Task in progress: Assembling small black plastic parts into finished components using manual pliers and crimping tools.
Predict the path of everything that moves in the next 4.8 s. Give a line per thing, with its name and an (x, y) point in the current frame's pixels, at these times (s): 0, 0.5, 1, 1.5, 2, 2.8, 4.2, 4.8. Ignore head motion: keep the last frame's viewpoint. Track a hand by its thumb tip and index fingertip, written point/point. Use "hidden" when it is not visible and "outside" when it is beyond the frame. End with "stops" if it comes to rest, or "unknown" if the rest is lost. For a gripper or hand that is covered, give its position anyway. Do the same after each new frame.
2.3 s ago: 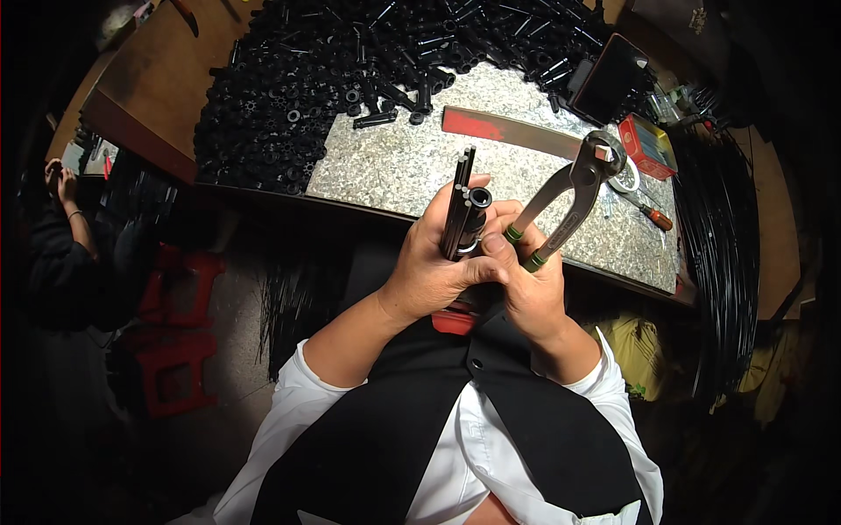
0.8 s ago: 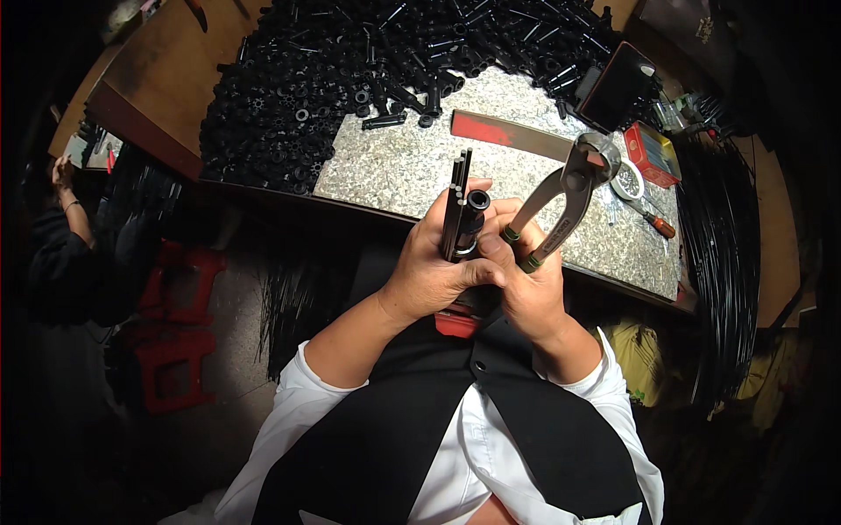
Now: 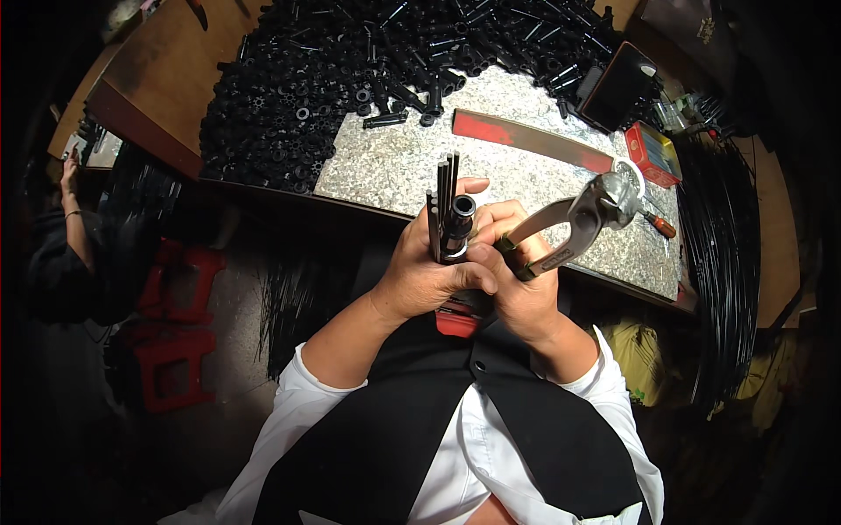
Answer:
black umbrella rib assembly with plastic runner: (452, 236) (450, 232) (447, 238) (436, 237) (373, 226) (395, 229) (407, 232) (382, 228)
green-handled steel pincers: (562, 230) (551, 219) (547, 235) (518, 245) (470, 232) (502, 240) (515, 239) (508, 242)
left hand: (497, 288)/(470, 182) (489, 283)/(462, 182) (488, 293)/(471, 192) (474, 290)/(476, 198) (405, 268)/(427, 179) (429, 276)/(448, 189) (476, 271)/(445, 199) (426, 268)/(432, 212)
right hand: (471, 246)/(476, 248) (471, 244)/(470, 242) (472, 250)/(470, 248) (456, 260)/(470, 240) (487, 275)/(475, 223) (528, 250)/(504, 208) (546, 246)/(510, 204) (556, 257)/(520, 211)

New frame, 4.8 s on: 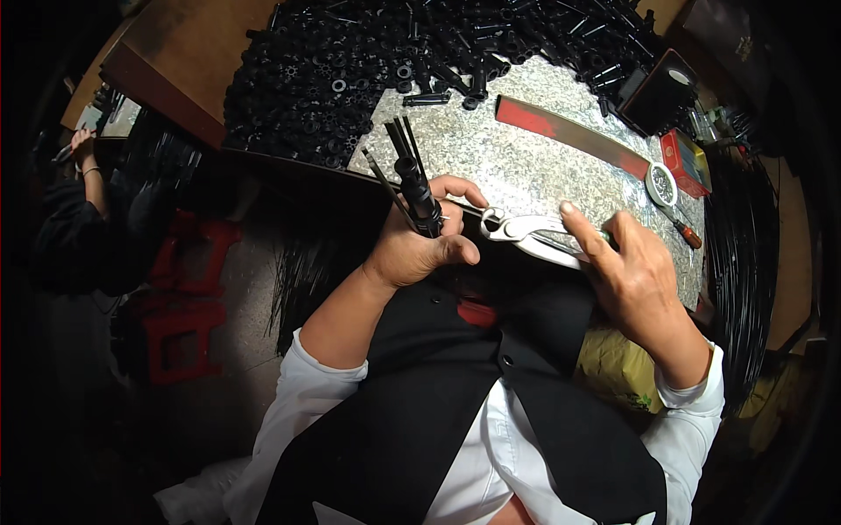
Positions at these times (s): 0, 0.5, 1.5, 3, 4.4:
black umbrella rib assembly with plastic runner: (423, 211) (450, 224) (459, 225) (459, 227) (456, 248)
green-handled steel pincers: (552, 238) (542, 259) (547, 255) (570, 250) (571, 283)
left hand: (471, 257)/(474, 199) (503, 283)/(497, 233) (504, 290)/(506, 230) (520, 275)/(504, 216) (517, 291)/(503, 255)
right hand: (595, 257)/(568, 207) (581, 275)/(557, 226) (580, 268)/(559, 221) (602, 261)/(574, 209) (598, 294)/(575, 244)

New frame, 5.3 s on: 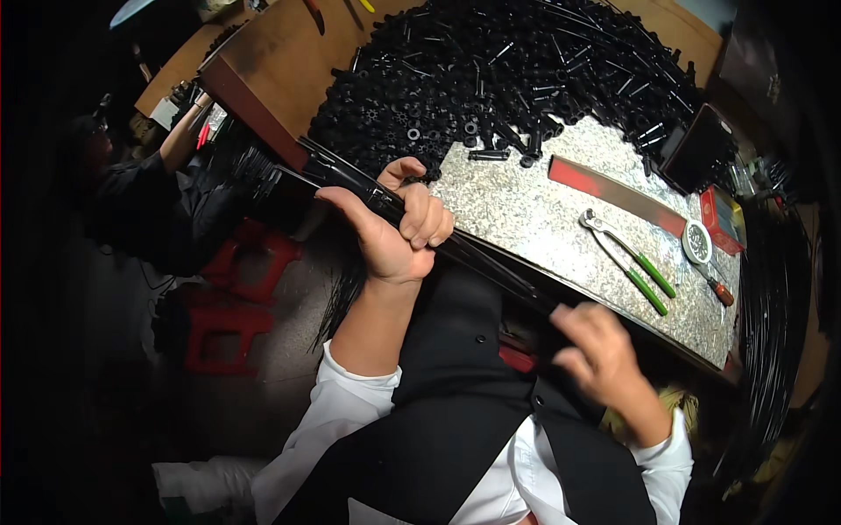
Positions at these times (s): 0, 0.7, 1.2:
black umbrella rib assembly with plastic runner: (414, 217) (658, 312) (534, 286)
left hand: (309, 199)/(425, 169) (572, 348)/(574, 347) (589, 205)/(578, 151)
right hand: (560, 353)/(567, 310) (660, 312)/(659, 311) (517, 345)/(537, 334)

